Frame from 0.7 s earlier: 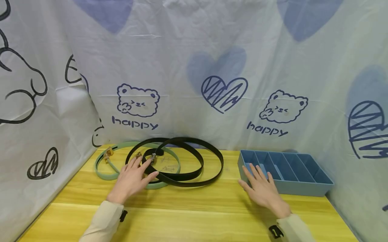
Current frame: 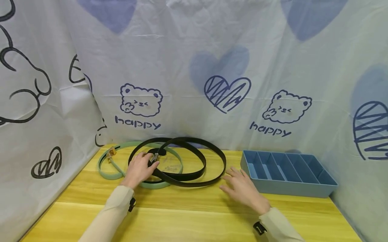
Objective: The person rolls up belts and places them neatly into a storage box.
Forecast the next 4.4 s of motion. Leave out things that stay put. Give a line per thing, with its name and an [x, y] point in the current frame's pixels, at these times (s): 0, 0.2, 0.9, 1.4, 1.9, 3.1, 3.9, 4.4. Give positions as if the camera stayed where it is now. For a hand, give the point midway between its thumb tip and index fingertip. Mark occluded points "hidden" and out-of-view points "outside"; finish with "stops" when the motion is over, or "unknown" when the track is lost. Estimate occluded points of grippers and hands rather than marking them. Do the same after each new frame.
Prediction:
black belt with silver buckle: [195, 163] [195, 163] [195, 163] [195, 163] [196, 166] [206, 177] [213, 173] [214, 172]
left hand: [157, 156] [159, 154] [156, 158] [156, 156] [163, 152] [191, 182] [196, 183] [207, 190]
right hand: [217, 178] [210, 180] [198, 181] [200, 180] [207, 183] [216, 188] [209, 195] [203, 198]

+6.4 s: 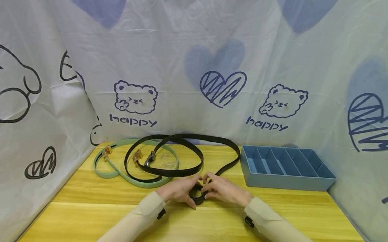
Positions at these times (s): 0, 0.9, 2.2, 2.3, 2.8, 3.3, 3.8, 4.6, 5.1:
left hand: [199, 190] [195, 193] [191, 196] [191, 196] [190, 197] [193, 195] [194, 196] [195, 193] [197, 194]

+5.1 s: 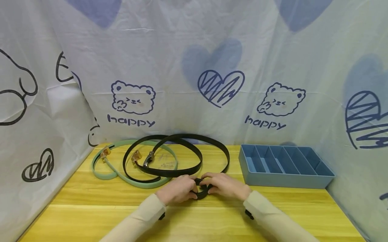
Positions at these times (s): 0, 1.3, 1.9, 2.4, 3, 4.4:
left hand: [196, 193] [198, 194] [200, 191] [201, 192] [204, 190] [206, 191]
right hand: [202, 186] [205, 188] [207, 188] [207, 188] stops

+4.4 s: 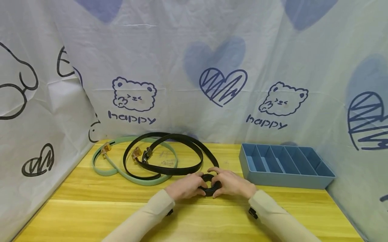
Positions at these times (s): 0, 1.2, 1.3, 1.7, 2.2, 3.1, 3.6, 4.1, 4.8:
black belt with silver buckle: [206, 169] [205, 171] [206, 170] [208, 169] [217, 168] [215, 170] [214, 171] stops
left hand: [206, 189] [155, 153] [154, 155] [163, 153] [197, 160] unknown

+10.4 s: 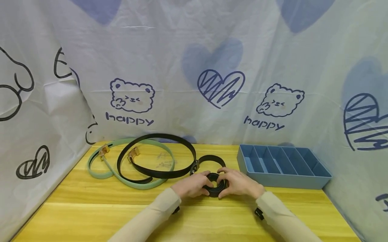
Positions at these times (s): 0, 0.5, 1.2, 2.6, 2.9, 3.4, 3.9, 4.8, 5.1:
left hand: [211, 188] [212, 187] [214, 184] [216, 184] [215, 185] [214, 186] [214, 184] [210, 176] [209, 175]

